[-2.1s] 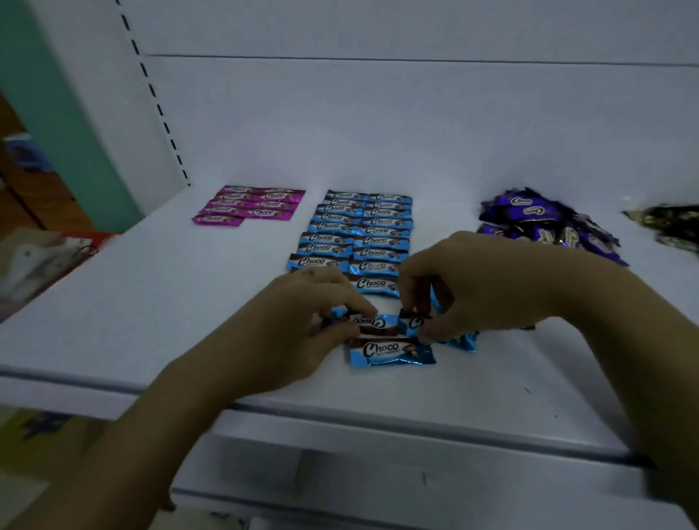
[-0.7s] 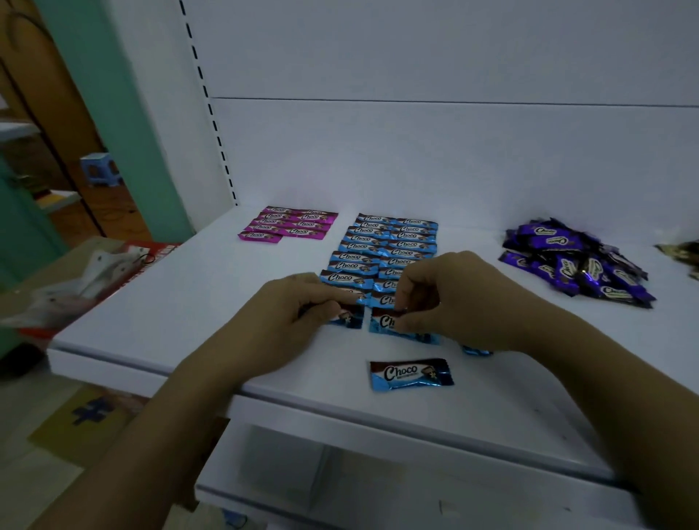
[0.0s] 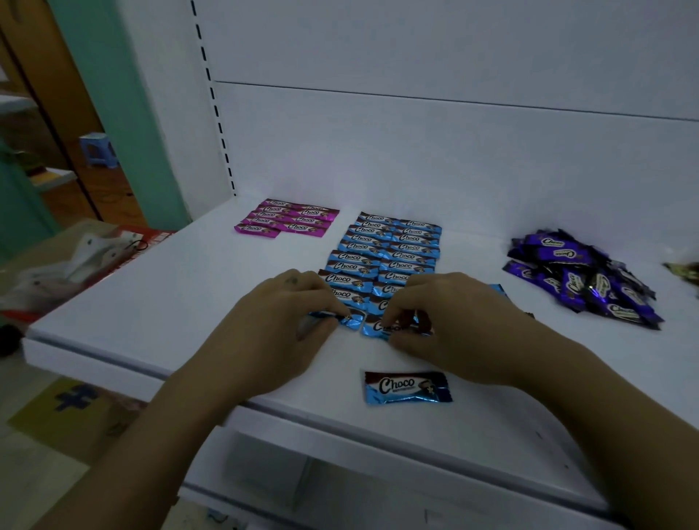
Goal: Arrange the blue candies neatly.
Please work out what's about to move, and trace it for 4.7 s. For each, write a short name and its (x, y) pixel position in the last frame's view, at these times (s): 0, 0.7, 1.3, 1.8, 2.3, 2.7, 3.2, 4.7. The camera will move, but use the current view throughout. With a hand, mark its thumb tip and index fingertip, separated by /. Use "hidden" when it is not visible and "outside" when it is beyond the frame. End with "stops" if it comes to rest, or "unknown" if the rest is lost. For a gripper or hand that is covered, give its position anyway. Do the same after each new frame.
blue Choco candy: hidden (470, 308) (480, 308) (494, 262) (419, 238) (316, 313) (289, 329) (292, 333)
blue Choco candy: hidden (498, 306) (500, 294) (539, 256) (483, 240) (398, 326) (364, 346) (367, 346)
left hand: (337, 319)/(350, 301) (431, 316)/(440, 284) (474, 305)/(482, 291) (483, 262)/(475, 262) (410, 230)/(404, 236) (322, 293)/(325, 291) (313, 330)/(321, 324) (302, 332)/(340, 299)
right hand: (379, 331)/(373, 320) (475, 270)/(468, 269) (496, 300)/(492, 265) (526, 249)/(536, 259) (490, 251)/(481, 216) (418, 315)/(405, 307) (366, 355)/(373, 341) (338, 365)/(370, 306)

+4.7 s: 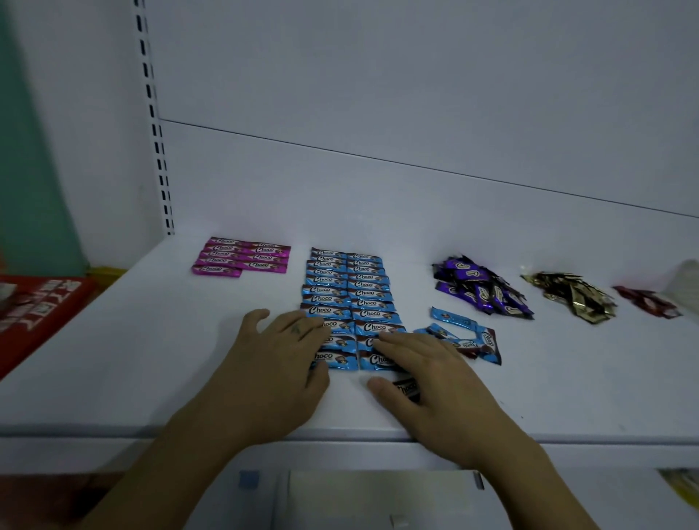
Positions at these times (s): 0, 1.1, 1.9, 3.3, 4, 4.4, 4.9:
blue Choco candy: (408, 388) (408, 388) (417, 377) (364, 325) (330, 381) (338, 386) (337, 376)
blue Choco candy: hidden hidden (440, 343) (408, 331) (407, 386) (398, 386) (393, 381)
left hand: (328, 360)/(331, 328) (337, 359)/(345, 350) (435, 380)/(448, 354) (368, 327)/(373, 318) (340, 373)/(348, 363) (340, 401)/(334, 397) (340, 402)/(328, 390)
right hand: (369, 380)/(365, 330) (393, 346)/(378, 330) (446, 340)/(437, 328) (429, 341)/(425, 331) (417, 368)/(412, 348) (397, 419)/(389, 387) (387, 408)/(381, 375)

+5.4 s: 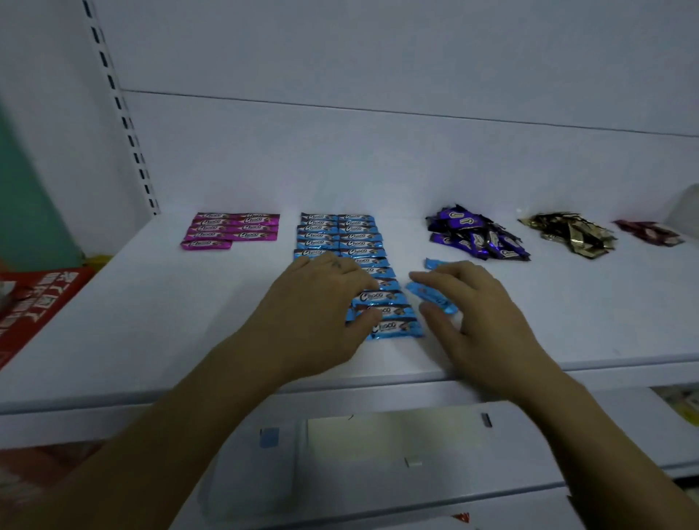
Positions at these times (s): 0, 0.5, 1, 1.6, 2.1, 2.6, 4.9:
blue Choco candy: (449, 284) (449, 284) (451, 267) (379, 198) (339, 179) (320, 199) hidden
blue Choco candy: (439, 264) (457, 257) (469, 238) (444, 186) (378, 168) (379, 193) hidden
blue Choco candy: (431, 297) (431, 297) (431, 297) (431, 297) (431, 297) (431, 297) (434, 275)
left hand: (385, 307)/(376, 285) (458, 276)/(458, 266) (449, 270)/(450, 258) (386, 203)/(384, 188) (348, 173)/(343, 165) (321, 197)/(324, 188) (433, 279)/(437, 268)
right hand: (420, 298)/(412, 273) (456, 267)/(447, 251) (456, 249)/(457, 243) (446, 185)/(439, 178) (376, 169)/(375, 171) (362, 203)/(358, 190) (472, 277)/(464, 271)

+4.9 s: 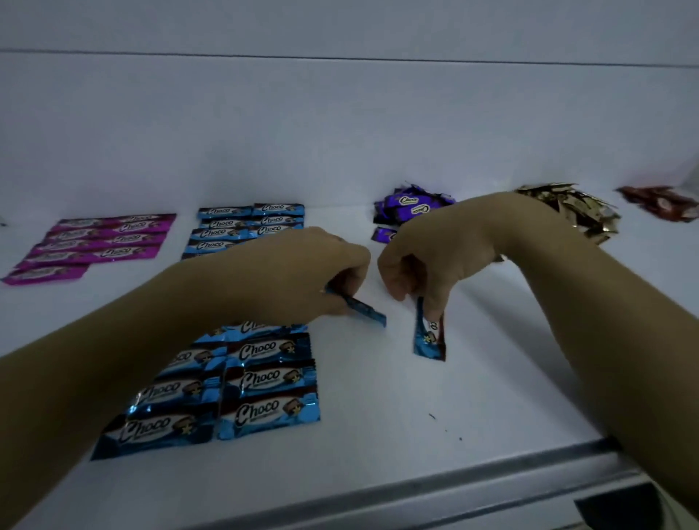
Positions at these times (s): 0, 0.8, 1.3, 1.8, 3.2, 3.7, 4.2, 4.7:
blue Choco candy: (155, 431) (155, 431) (155, 431) hidden hidden hidden (178, 425) (159, 333)
blue Choco candy: (269, 412) (269, 412) (269, 412) hidden hidden (265, 419) (254, 426) (242, 315)
blue Choco candy: (356, 305) (299, 232) (280, 208) (234, 219) hidden hidden hidden hidden
blue Choco candy: (430, 328) (388, 271) (339, 206) (270, 205) hidden hidden hidden hidden
left hand: (354, 312)/(358, 297) (315, 221)/(308, 217) (272, 199)/(278, 193) (219, 197)/(228, 197) unknown
right hand: (412, 302)/(404, 291) (372, 279)/(371, 259) (345, 204)/(352, 200) (276, 200)/(278, 197) unknown

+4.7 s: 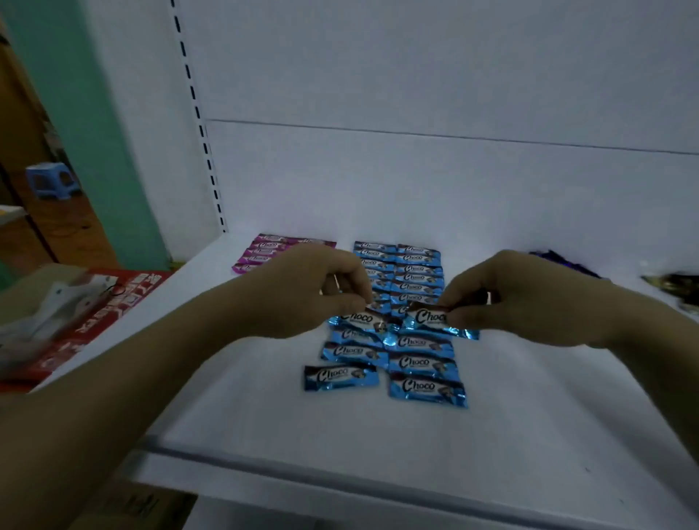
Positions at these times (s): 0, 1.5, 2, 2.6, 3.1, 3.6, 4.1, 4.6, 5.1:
blue Choco candy: (341, 377) (341, 377) (350, 375) (361, 371) (355, 371) hidden hidden hidden hidden
blue Choco candy: (427, 390) (427, 390) (423, 381) (422, 376) (420, 381) hidden hidden hidden hidden
pile of purple candies: (566, 266) (566, 266) (566, 266) (566, 266) (566, 266) (566, 266) (617, 304) outside outside
right hand: (442, 319)/(430, 318) (402, 302)/(407, 303) (412, 403)/(400, 388) (407, 389)/(395, 370) (487, 334)/(481, 280) (640, 301)/(625, 270) (605, 269)/(593, 270) (614, 264)/(597, 245) (586, 271)/(566, 262)

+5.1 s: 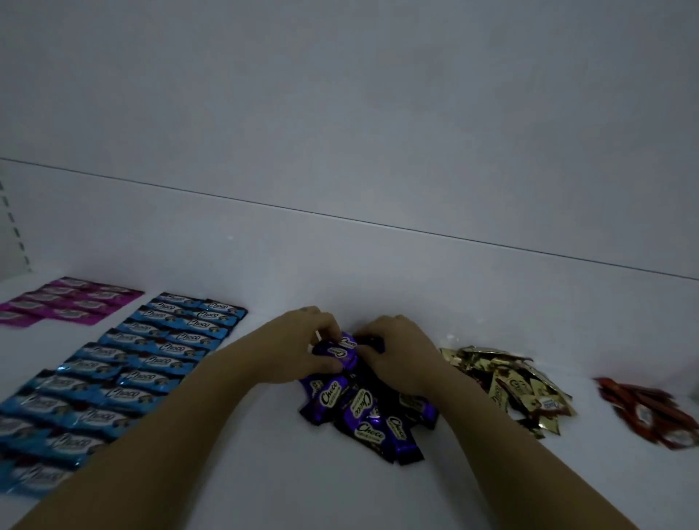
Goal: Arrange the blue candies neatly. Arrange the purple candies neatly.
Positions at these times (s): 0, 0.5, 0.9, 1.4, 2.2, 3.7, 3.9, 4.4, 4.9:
purple Choco candy: (334, 351) (329, 318) (326, 313) (321, 319) (310, 308) (326, 328) hidden hidden hidden
purple Choco candy: (369, 342) (368, 305) (375, 309) (372, 321) (359, 340) (361, 335) (368, 340) stops
purple Choco candy: hidden hidden hidden hidden hidden hidden hidden (358, 378) (365, 329)
purple Choco candy: hidden hidden hidden hidden hidden hidden (386, 369) (398, 367) (400, 362)
left hand: (343, 364)/(340, 341) (338, 322)/(332, 321) (334, 312)/(327, 312) (319, 315)/(329, 295) (308, 308)/(303, 292) (309, 329)/(331, 319) (351, 354)/(365, 340) (374, 364)/(375, 348) (353, 334)/(360, 324)
right hand: (355, 343)/(349, 332) (374, 310)/(374, 308) (387, 309)/(380, 309) (386, 316)/(381, 317) (372, 331)/(372, 334) (378, 321)/(362, 322) (413, 316)/(393, 309) (406, 364)/(401, 359) (391, 351)/(387, 314)

